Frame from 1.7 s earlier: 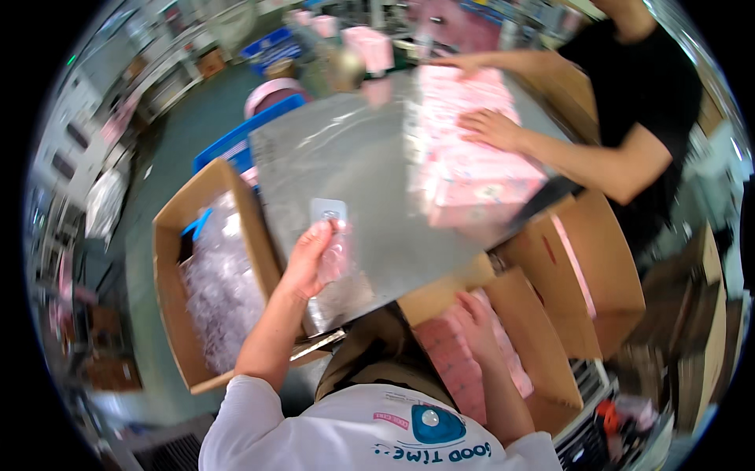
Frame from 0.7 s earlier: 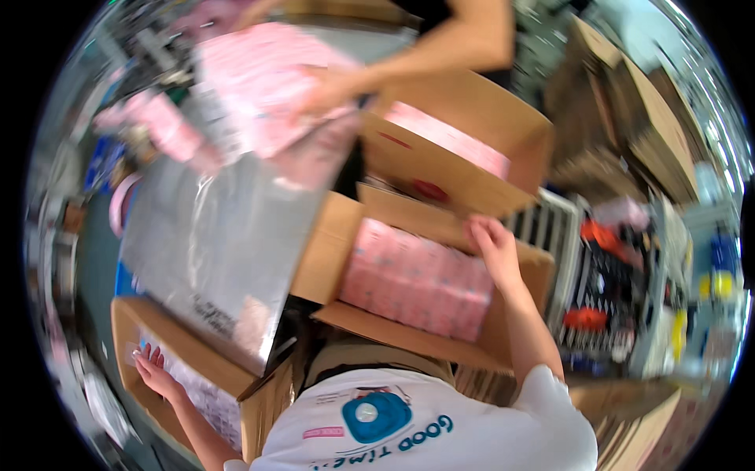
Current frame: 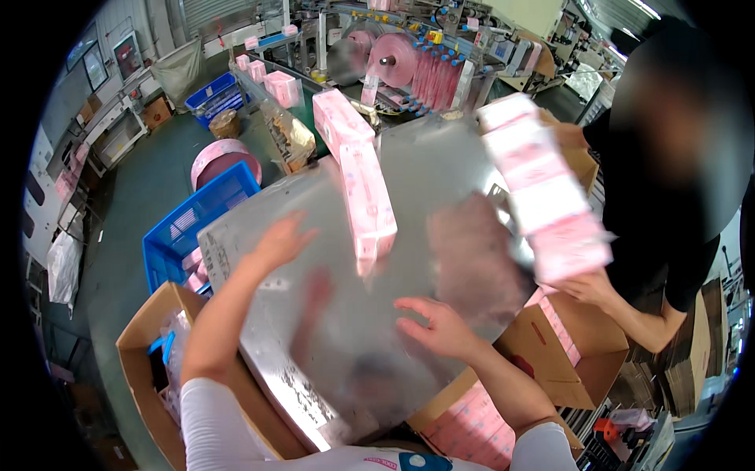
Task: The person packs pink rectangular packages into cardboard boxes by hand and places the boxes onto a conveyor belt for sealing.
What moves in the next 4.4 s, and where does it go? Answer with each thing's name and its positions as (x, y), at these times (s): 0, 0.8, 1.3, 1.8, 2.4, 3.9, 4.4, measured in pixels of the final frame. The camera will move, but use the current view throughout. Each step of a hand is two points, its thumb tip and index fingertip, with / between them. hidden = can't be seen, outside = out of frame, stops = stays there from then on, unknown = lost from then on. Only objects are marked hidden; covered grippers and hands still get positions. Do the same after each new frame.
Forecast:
pink tissue package: (368, 200) (451, 264) (469, 264) (264, 263) (287, 249) stops
pink tissue package: (340, 121) (388, 188) (426, 283) (260, 298) (232, 282) (297, 300) (278, 298)
pink tissue package: (283, 88) (283, 88) (358, 206) (201, 289) (186, 294) (204, 291) (230, 295)
pink tissue package: (257, 71) (257, 71) (257, 71) (257, 71) (345, 166) (396, 263) (396, 263)
pink tissue package: hidden (267, 76) (267, 76) (267, 76) (267, 76) (409, 216) (410, 265)
left hand: (314, 236)/(306, 216) (395, 233)/(404, 207) (379, 237)/(375, 221) (272, 333)/(229, 294) (194, 281)/(188, 251) (272, 300)/(268, 302) (230, 303)/(208, 275)
right hand: (404, 324)/(401, 302) (456, 300)/(477, 260) (455, 296)/(495, 257) (307, 310)/(319, 255) (367, 182)/(378, 144) (413, 249)/(437, 207) (416, 310)/(444, 258)

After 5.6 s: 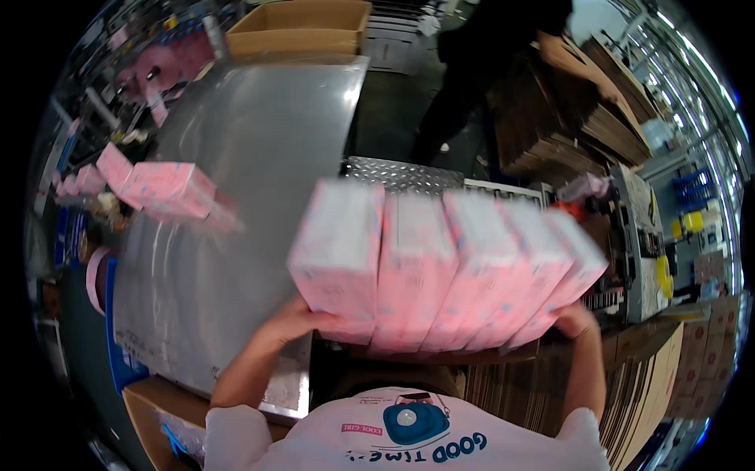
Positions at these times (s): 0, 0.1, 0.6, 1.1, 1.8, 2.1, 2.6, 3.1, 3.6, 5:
cardboard box: (436, 351) (436, 351) (436, 351) (472, 307) (526, 299) (546, 295) (553, 257) (612, 229) (623, 253) hidden
cardboard box: hidden hidden hidden hidden hidden hidden hidden hidden (677, 364) (610, 317)
pink tissue package: (472, 271) (468, 301) (499, 285) (637, 309) (637, 309) (637, 309) hidden hidden hidden hidden
pink tissue package: (410, 271) (422, 299) (462, 285) (629, 309) (629, 309) (629, 309) hidden hidden hidden hidden
pink tissue package: (340, 261) (369, 293) (372, 293) (357, 294) hidden hidden hidden hidden hidden hidden
pink tissue package: (525, 277) (506, 306) (517, 290) (653, 311) (653, 311) (653, 311) hidden hidden hidden hidden
pink tissue package: (564, 277) (534, 311) (508, 308) (509, 310) (509, 310) hidden hidden hidden hidden hidden
left hand: (334, 319)/(339, 292) (364, 330)/(367, 307) (408, 305)/(405, 263) (322, 295)/(308, 279) (437, 330)/(437, 292) (439, 217)/(428, 215) (430, 271)/(416, 262) (517, 229)/(502, 215) (422, 301)/(410, 300) (513, 291)/(523, 256)
right hand: (546, 312)/(540, 285) (519, 345)/(520, 326) (474, 308)/(507, 276) (527, 315)/(535, 313) (510, 357)/(509, 339) (513, 317)/(538, 294) (532, 256)/(550, 245) (572, 239)/(581, 231) (636, 299)/(638, 293) unknown

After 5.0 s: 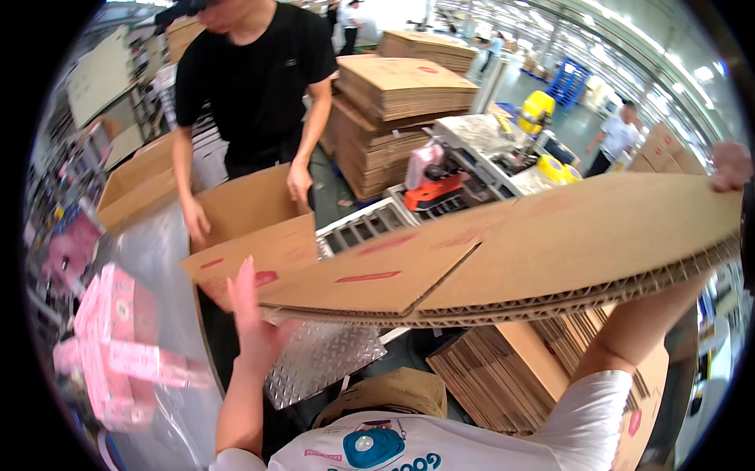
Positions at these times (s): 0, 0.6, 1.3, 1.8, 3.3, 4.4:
cardboard box: (495, 253) (317, 309) (337, 322) (320, 312) (343, 304) (288, 339)
left hand: (283, 309)/(258, 281) (267, 356)/(255, 331) (337, 378)/(325, 381) (276, 266)/(252, 254) (281, 375)/(280, 381) (106, 368)/(95, 366)
right hand: (724, 164)/(698, 150) (373, 243)/(380, 233) (395, 325)/(406, 317) (379, 309)/(370, 272) (417, 265)/(421, 249) (153, 342)/(135, 322)

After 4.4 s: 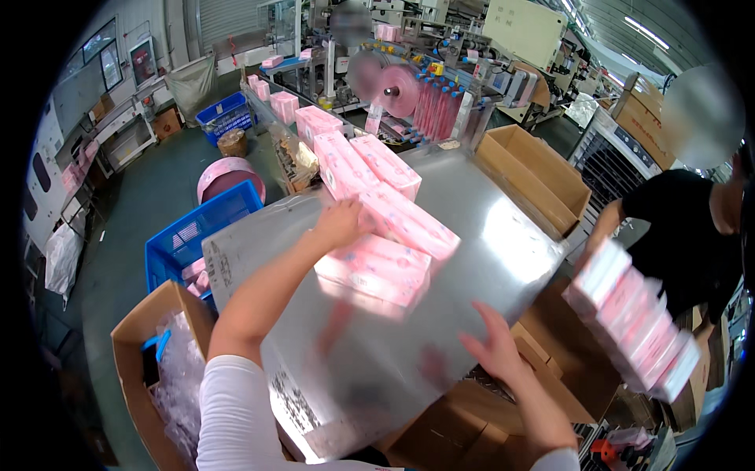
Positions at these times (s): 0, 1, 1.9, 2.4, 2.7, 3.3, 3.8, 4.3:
pink tissue package: (372, 271) (263, 275) (244, 334) (337, 308) (435, 416) (425, 414) stops
pink tissue package: (407, 224) (344, 276) (285, 329) (412, 343) (481, 443) (455, 439) stops
pink tissue package: (342, 167) (388, 268) (327, 324) (481, 375) (514, 462) (481, 457) stops
pink tissue package: (386, 165) (424, 251) (364, 299) (550, 369) outside (500, 466) outside hidden
pink tissue package: (319, 122) (319, 122) (406, 313) (572, 420) outside outside outside hidden
left hand: (372, 230)/(361, 205) (276, 278)/(270, 275) (240, 312)/(249, 317) (350, 336)/(357, 318) (439, 444)/(445, 427) (283, 376)/(284, 360) (229, 412)/(234, 417) (198, 400)/(204, 406)
right hand: (466, 337)/(479, 303) (438, 301)/(456, 258) (407, 292)/(411, 297) (574, 410)/(572, 385) outside (488, 463)/(517, 453) (489, 446)/(510, 444) (467, 420)/(488, 406)

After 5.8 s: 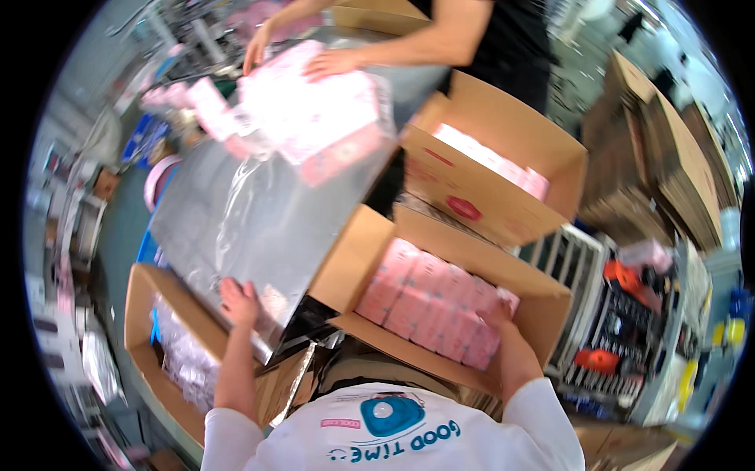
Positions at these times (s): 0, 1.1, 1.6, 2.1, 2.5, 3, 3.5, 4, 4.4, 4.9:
pink tissue package: hidden (210, 115) (217, 115) (184, 205) (163, 228) (157, 225) (156, 230) (157, 228) (154, 229) (160, 233)
pink tissue package: hidden (143, 104) (143, 104) (143, 104) (163, 161) (170, 206) stops
pink tissue package: hidden (128, 110) (128, 110) (128, 110) (128, 110) (192, 111) (180, 183) (198, 184) stops
pink tissue package: hidden hidden hidden (121, 122) (121, 122) (121, 122) (121, 122) (190, 110) (212, 138) (246, 166)
left hand: (241, 285)/(224, 281) (234, 259)/(217, 253) (230, 93)/(220, 92) (202, 216)/(196, 211) (190, 224)/(175, 210) (185, 216)/(169, 206) (185, 221)/(169, 210) (186, 223)/(168, 210) (185, 222)/(167, 209) (158, 235)/(164, 239)
right hand: (474, 312)/(495, 298) (478, 293)/(487, 283) (454, 303)/(457, 299) (248, 127)/(245, 117) (213, 174)/(210, 140) (215, 114)/(210, 88) (216, 202)/(217, 178) (208, 108)/(200, 83) (242, 152)/(233, 119) (209, 117)/(205, 91)

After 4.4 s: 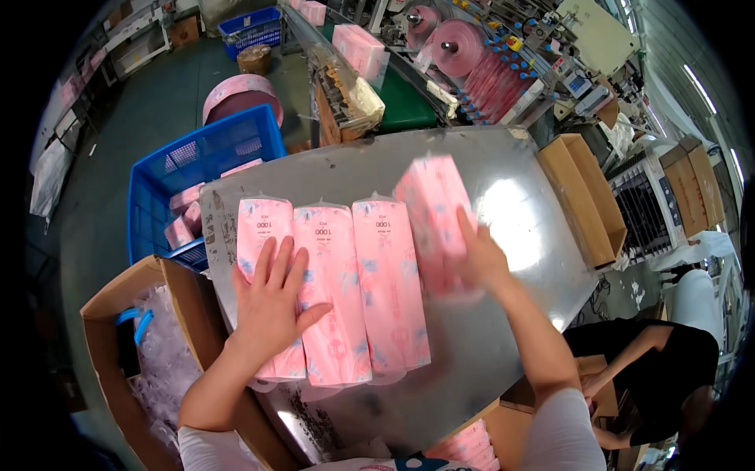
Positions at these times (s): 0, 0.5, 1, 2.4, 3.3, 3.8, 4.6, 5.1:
pink tissue package: (269, 288) (268, 291) (270, 292) (489, 450) (480, 443) (463, 443) (441, 426) (441, 421)
pink tissue package: (332, 294) (332, 294) (332, 294) outside (490, 467) (477, 470) (469, 460) (469, 460)
pink tissue package: (390, 286) (390, 286) (390, 286) outside outside stops
pink tissue package: (440, 226) (446, 298) (446, 298) outside outside outside outside outside
pink tissue package: (359, 52) (359, 52) (476, 219) outside outside outside outside outside
left hand: (326, 309)/(301, 255) (250, 267)/(246, 261) (263, 266)/(265, 272) (481, 456)/(504, 433) outside/(495, 461) outside (475, 437)/(484, 421) (507, 347)/(506, 329)
right hand: (445, 268)/(461, 212) (446, 180)/(466, 139) (483, 240)/(490, 210) outside outside outside outside outside

